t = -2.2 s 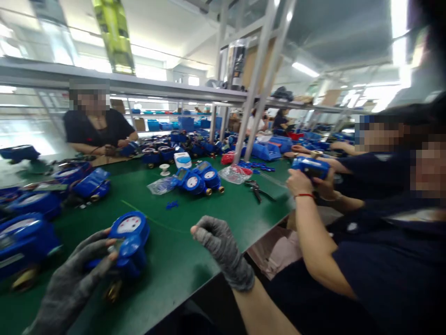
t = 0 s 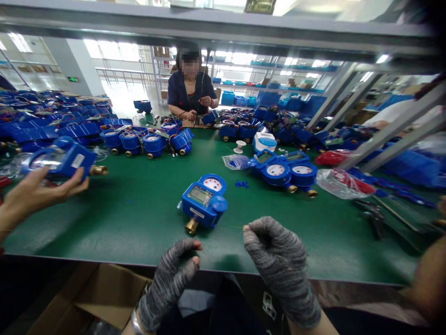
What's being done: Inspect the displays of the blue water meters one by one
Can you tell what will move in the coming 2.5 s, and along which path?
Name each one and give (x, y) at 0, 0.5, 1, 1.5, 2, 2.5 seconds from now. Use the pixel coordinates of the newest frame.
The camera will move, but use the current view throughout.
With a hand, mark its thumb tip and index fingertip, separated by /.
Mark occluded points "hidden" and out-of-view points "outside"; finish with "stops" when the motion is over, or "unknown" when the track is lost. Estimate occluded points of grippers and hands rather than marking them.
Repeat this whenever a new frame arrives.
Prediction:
thin green seal wire: (233, 228) (221, 231) hidden hidden hidden hidden
small light-blue seal: hidden hidden (239, 256) (242, 266) (238, 263) (236, 263)
left hand: (197, 259)/(197, 244) (217, 238)/(214, 233) (205, 273)/(206, 270) (219, 257)/(214, 249) (227, 260)/(222, 257) (228, 261)/(223, 257)
right hand: (246, 228)/(247, 237) (227, 226)/(223, 224) (230, 273)/(232, 256) (247, 278)/(235, 259) (236, 271)/(239, 253) (233, 272)/(239, 257)

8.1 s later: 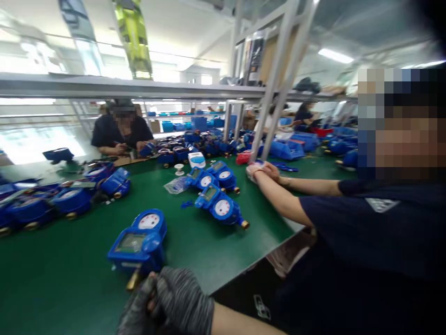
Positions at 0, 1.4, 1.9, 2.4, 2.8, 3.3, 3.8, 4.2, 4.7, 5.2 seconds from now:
blue water meter: (139, 244) hidden hidden outside stops
blue water meter: (219, 205) (219, 205) (223, 201) (176, 244) (156, 245) (154, 244) (154, 242) (154, 241) (154, 242) (156, 245)
right hand: (148, 284)/(158, 295) (220, 234)/(218, 227) (233, 193)/(230, 190) (190, 236)/(185, 222) (194, 198)/(192, 203) (193, 203)/(191, 207) (190, 204)/(188, 208) (173, 226)/(172, 227) (169, 233)/(168, 235) (182, 217)/(180, 217)

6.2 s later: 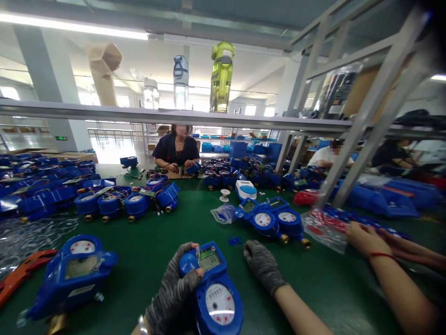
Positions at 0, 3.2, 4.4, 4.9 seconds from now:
blue water meter: (215, 284) (201, 283) hidden hidden
right hand: (243, 244)/(242, 248) (191, 290)/(185, 280) unknown

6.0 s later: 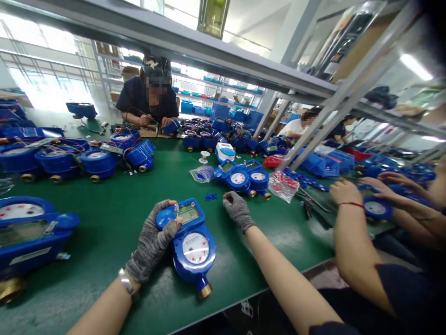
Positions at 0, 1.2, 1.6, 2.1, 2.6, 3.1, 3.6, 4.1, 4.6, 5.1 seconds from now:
blue water meter: (190, 238) hidden (182, 243) (186, 238) (184, 241) (186, 240) (192, 239) (199, 246) (219, 252) (250, 247)
right hand: (225, 200)/(223, 199) (221, 205)/(220, 205) (213, 213)/(211, 213) (200, 213)/(198, 214) (204, 219)/(200, 217) (195, 215)/(193, 215) (218, 193)/(216, 193) (222, 195)/(221, 195) (223, 207)/(222, 208) (216, 211)/(215, 211)

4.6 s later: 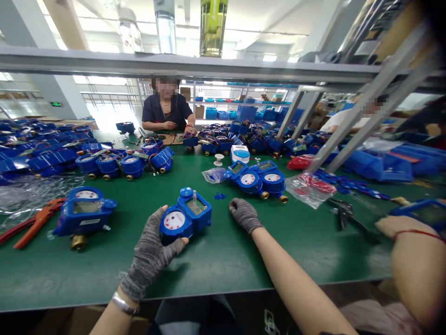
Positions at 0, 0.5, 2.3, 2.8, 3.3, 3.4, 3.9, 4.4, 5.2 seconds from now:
blue water meter: (85, 213) (85, 213) (85, 213) (85, 213) (74, 215) (64, 218) (43, 213) (72, 204) (72, 204)
blue water meter: (185, 218) (199, 214) (187, 219) (145, 220) (102, 221) (82, 221) (50, 206) (46, 192) (46, 192)
left hand: (184, 237)/(169, 209) (176, 214)/(177, 209) (178, 207)/(181, 200) (156, 199)/(150, 186) (46, 211)/(48, 211) (29, 216)/(39, 215) outside (163, 199)/(164, 186) (166, 200)/(166, 192)
right hand: (232, 206)/(231, 207) (221, 207)/(219, 207) (206, 221)/(199, 213) unknown

